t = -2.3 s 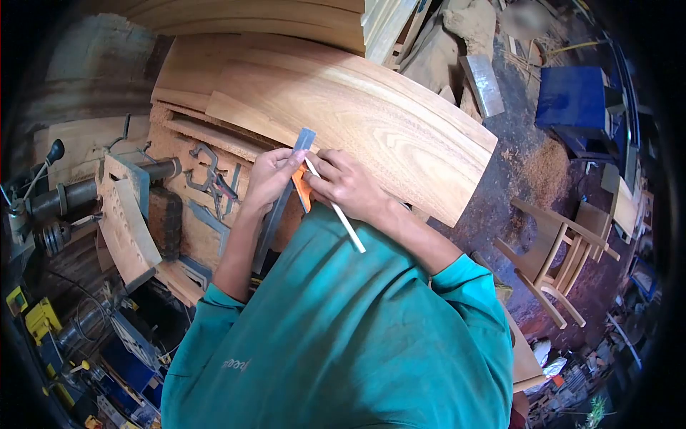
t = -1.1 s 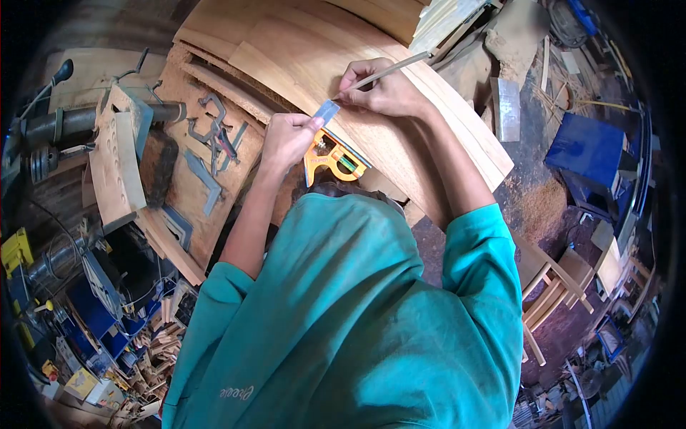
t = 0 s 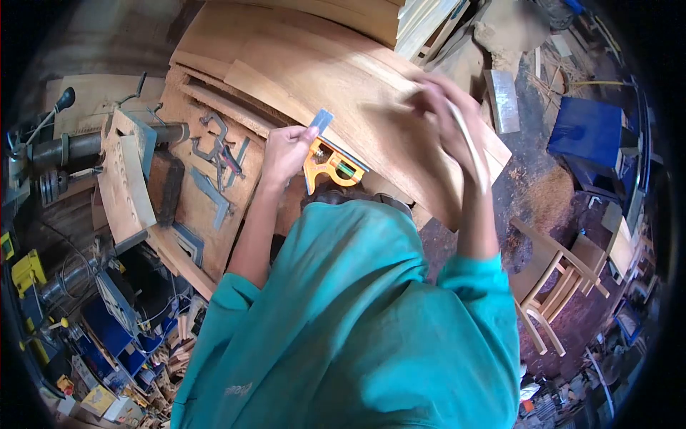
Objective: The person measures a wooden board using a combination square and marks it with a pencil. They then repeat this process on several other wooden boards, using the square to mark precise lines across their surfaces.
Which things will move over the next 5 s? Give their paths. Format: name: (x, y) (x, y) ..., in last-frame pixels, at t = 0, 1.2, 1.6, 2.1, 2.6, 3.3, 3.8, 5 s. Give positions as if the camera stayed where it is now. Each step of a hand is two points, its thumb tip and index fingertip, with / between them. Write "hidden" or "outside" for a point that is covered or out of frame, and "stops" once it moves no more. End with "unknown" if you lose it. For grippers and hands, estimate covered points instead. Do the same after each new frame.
orange combination square: (319, 160) (252, 126) (250, 118) (248, 120) (248, 117) (245, 116) (234, 146) (236, 125)
pale wooden pencil: (466, 139) (498, 217) (500, 222) (507, 217) (513, 235) (493, 242) (546, 195) (538, 209)
wide light wooden board: (370, 113) (375, 107) (374, 107) (372, 107) (358, 102) (370, 107) (409, 108) (410, 119)
left hand: (316, 126)/(315, 136) (243, 96)/(249, 105) (244, 86)/(248, 103) (242, 87)/(248, 101) (242, 83)/(242, 101) (242, 86)/(236, 76) (257, 126)/(260, 108) (259, 108)/(254, 106)
right hand: (432, 89)/(421, 82) (492, 184)/(476, 182) (496, 184)/(481, 181) (500, 178)/(485, 174) (516, 163)/(515, 154) (492, 201)/(479, 197) (538, 160)/(523, 164) (533, 176)/(520, 179)

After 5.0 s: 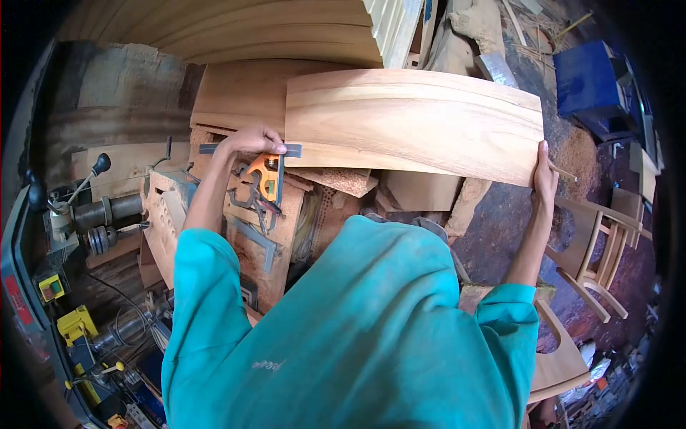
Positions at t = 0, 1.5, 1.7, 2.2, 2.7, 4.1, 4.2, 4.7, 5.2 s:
orange combination square: (266, 167) (267, 170) (267, 172) (266, 171) (268, 171) (267, 169) (265, 171) (263, 134) (270, 102)
pale wooden pencil: (558, 169) (350, 161) (338, 157) (337, 156) (333, 156) (348, 165) stops
wide light wooden board: (416, 123) (402, 120) (402, 120) (402, 120) (402, 120) (416, 125) (413, 126) (409, 126) (419, 122)
left hand: (283, 149)/(279, 148) (288, 146)/(270, 154) (287, 146)/(269, 154) (288, 146)/(270, 155) (290, 146)/(270, 153) (290, 146)/(276, 154) (290, 145)/(276, 154) (282, 108)/(275, 113) (293, 81)/(281, 84)
right hand: (543, 139)/(534, 148) (320, 151)/(320, 147) (313, 151)/(314, 148) (310, 150)/(313, 146) (307, 150)/(310, 145) (344, 171)/(333, 137) (339, 160)/(329, 135) (339, 159)/(329, 137) (335, 153)/(329, 136)

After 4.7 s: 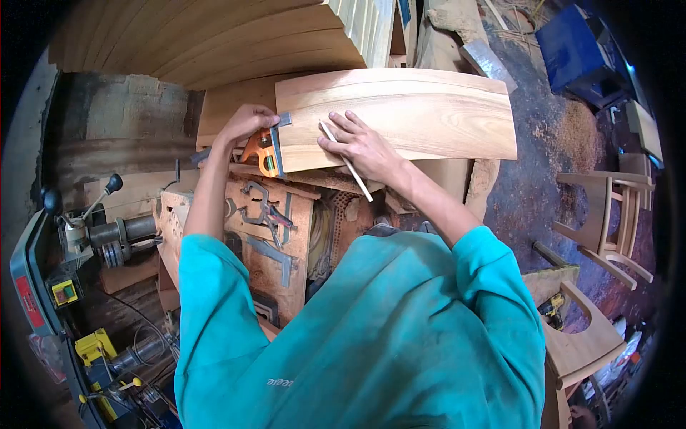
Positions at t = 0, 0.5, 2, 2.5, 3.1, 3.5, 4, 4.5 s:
orange combination square: (264, 144) (267, 114) (270, 119) stops
pale wooden pencil: (346, 161) (344, 161) (341, 158) (339, 161) (340, 160) (338, 157) (331, 110) (331, 88)
wide light wooden board: (399, 116) (408, 112) (411, 115) (423, 117) (413, 117) stops
left hand: (278, 118)/(273, 124) (285, 92)/(275, 96) (287, 100)/(275, 102) stops
right hand: (337, 156)/(324, 136) (332, 151)/(324, 135) (337, 160)/(321, 136) (335, 156)/(329, 143) (337, 161)/(325, 139) (341, 163)/(326, 139) (308, 95)/(306, 90) (305, 77)/(309, 84)

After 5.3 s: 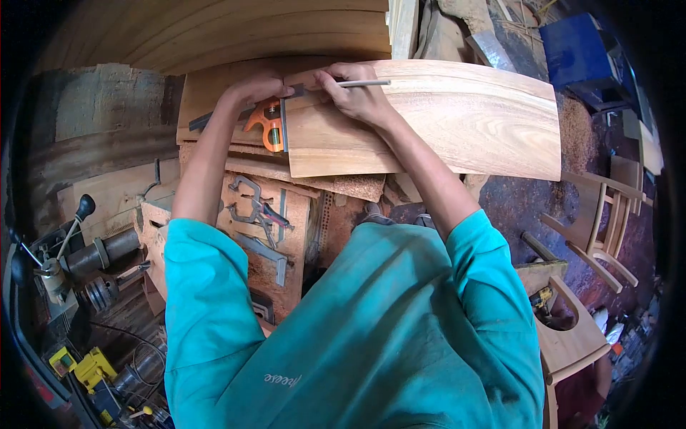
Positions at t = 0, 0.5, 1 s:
pale wooden pencil: (349, 85) (352, 82) (564, 89)
right hand: (320, 72)/(323, 78) (324, 74)/(323, 81) (552, 61)/(547, 59)

